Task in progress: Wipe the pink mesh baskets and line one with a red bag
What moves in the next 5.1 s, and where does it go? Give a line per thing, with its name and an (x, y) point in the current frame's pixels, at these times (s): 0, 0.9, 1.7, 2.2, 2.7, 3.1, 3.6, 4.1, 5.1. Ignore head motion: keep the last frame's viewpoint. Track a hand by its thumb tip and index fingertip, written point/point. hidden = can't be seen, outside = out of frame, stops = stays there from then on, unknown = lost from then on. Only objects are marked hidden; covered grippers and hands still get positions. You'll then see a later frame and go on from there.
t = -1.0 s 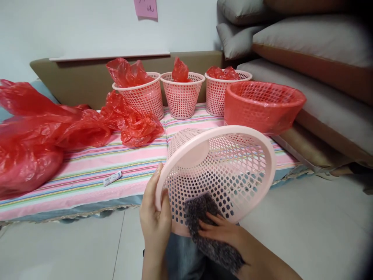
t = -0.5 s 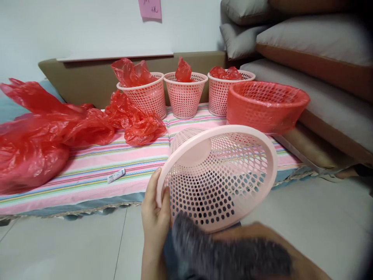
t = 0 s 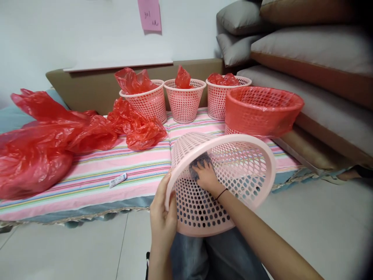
pink mesh basket: (217, 179) (216, 178) (215, 176) (217, 181) (215, 182) (213, 179) (204, 173) (222, 182) (215, 166)
gray cleaning cloth with purple trim: (200, 165) (217, 231) (218, 210) (217, 189) (200, 169) (201, 202) (225, 227) (200, 160) (197, 139)
left hand: (175, 191)/(170, 173) (173, 188)/(168, 172) (179, 202)/(163, 189) (180, 201)/(165, 186) (177, 205)/(167, 191) (174, 202)/(160, 190) (167, 193)/(143, 181) (177, 202)/(158, 188) (174, 168)/(155, 151)
right hand: (200, 178)/(193, 164) (224, 242)/(214, 221) (224, 215)/(220, 201) (225, 190)/(217, 181) (198, 184)/(191, 173) (220, 231)/(193, 206) (236, 240)/(214, 215) (200, 171)/(192, 165) (203, 152)/(194, 142)

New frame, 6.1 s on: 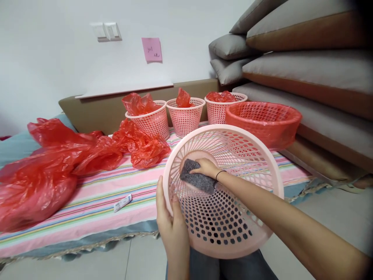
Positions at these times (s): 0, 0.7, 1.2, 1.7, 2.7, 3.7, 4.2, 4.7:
pink mesh basket: (221, 188) (192, 157) (192, 134) (192, 134) (192, 134) (231, 166) (233, 168) (233, 169)
gray cleaning cloth with purple trim: (197, 177) (236, 174) (214, 162) (221, 176) (256, 175) (193, 165) (194, 168) (208, 164)
left hand: (175, 192)/(159, 177) (170, 163)/(161, 152) (201, 146)/(181, 136) (212, 175)/(173, 162) (265, 226)/(243, 174) (189, 172)/(176, 160) (190, 178)/(177, 162) (188, 178)/(176, 164)
right hand: (190, 173)/(194, 168) (234, 142)/(220, 152) (216, 137)/(219, 126) (229, 182)/(218, 158) (248, 176)/(239, 166) (199, 176)/(191, 165) (200, 177)/(194, 165) (205, 166)/(211, 158)

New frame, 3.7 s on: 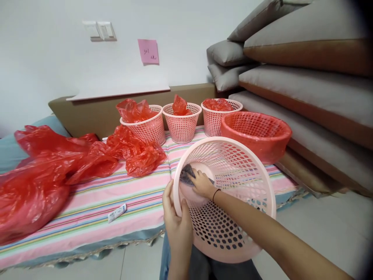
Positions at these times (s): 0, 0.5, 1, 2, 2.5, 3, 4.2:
gray cleaning cloth with purple trim: (188, 175) (189, 178) (203, 174) (190, 175) (196, 177) (198, 176) (199, 174)
left hand: (184, 195)/(171, 180) (184, 199)/(173, 182) (183, 199)/(171, 183) (180, 202)/(169, 183) (181, 202)/(170, 184) (184, 203)/(173, 185) (182, 196)/(172, 180)
right hand: (194, 187)/(186, 175) (194, 188)/(189, 174) (199, 176)/(206, 168) (195, 186)/(187, 172) (193, 183)/(185, 176) (195, 184)/(185, 180) (193, 182)/(189, 170)

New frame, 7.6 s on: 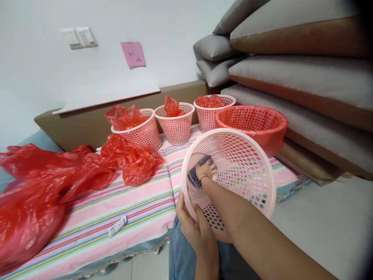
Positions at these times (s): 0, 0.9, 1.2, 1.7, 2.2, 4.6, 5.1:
pink mesh basket: (228, 184) (220, 183) (216, 179) (217, 183) (217, 180) (223, 182) (242, 209)
gray cleaning cloth with purple trim: (200, 171) (197, 169) (202, 176) (205, 164) (197, 166) (206, 185) (210, 202)
left hand: (192, 204)/(179, 194) (181, 194)/(169, 183) (178, 193)/(166, 181) (177, 190)/(169, 177) (177, 189)/(166, 176) (186, 197)/(173, 182) (195, 220)/(187, 202)
right hand: (199, 187)/(195, 173) (196, 178)/(186, 167) (203, 185)/(199, 193) (205, 171)/(197, 176) (195, 170)/(188, 159) (201, 184)/(201, 178) unknown

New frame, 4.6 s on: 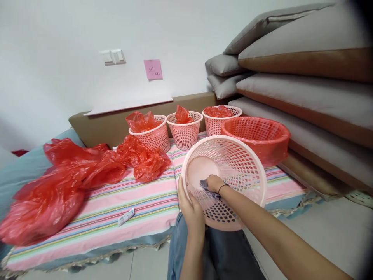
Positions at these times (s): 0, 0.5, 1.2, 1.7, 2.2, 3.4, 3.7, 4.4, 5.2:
pink mesh basket: (223, 181) (239, 205) (238, 206) (227, 211) (217, 215) (219, 210) (219, 211) (221, 216) (224, 219)
gray cleaning cloth with purple trim: (209, 187) (212, 202) (218, 238) (214, 242) (213, 250) stops
left hand: (190, 192)/(180, 178) (197, 211)/(191, 195) (196, 214)/(190, 199) unknown

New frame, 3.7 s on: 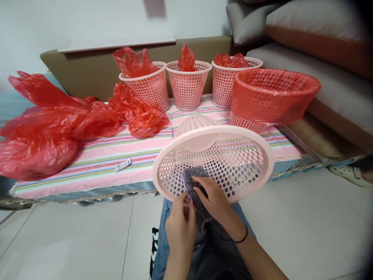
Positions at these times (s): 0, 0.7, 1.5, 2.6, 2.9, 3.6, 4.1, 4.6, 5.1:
pink mesh basket: (212, 160) (216, 161) (220, 161) (206, 160) (213, 160) (213, 164) (201, 161) (195, 162) (194, 161)
gray cleaning cloth with purple trim: (198, 191) (198, 189) (199, 191) (222, 173) (205, 173) (218, 152) (234, 125) (222, 121) (222, 122)
left hand: (187, 203)/(186, 196) (170, 176)/(155, 163) (172, 175)/(163, 160) (164, 159)/(169, 130) (182, 156)/(198, 130) (174, 165)/(185, 142) (167, 166)/(179, 143) (164, 169)/(171, 146) (166, 168)/(171, 149)
right hand: (195, 187)/(189, 178) (194, 195)/(189, 177) (207, 212)/(194, 183) (228, 190)/(217, 164) (208, 188)/(198, 173) unknown

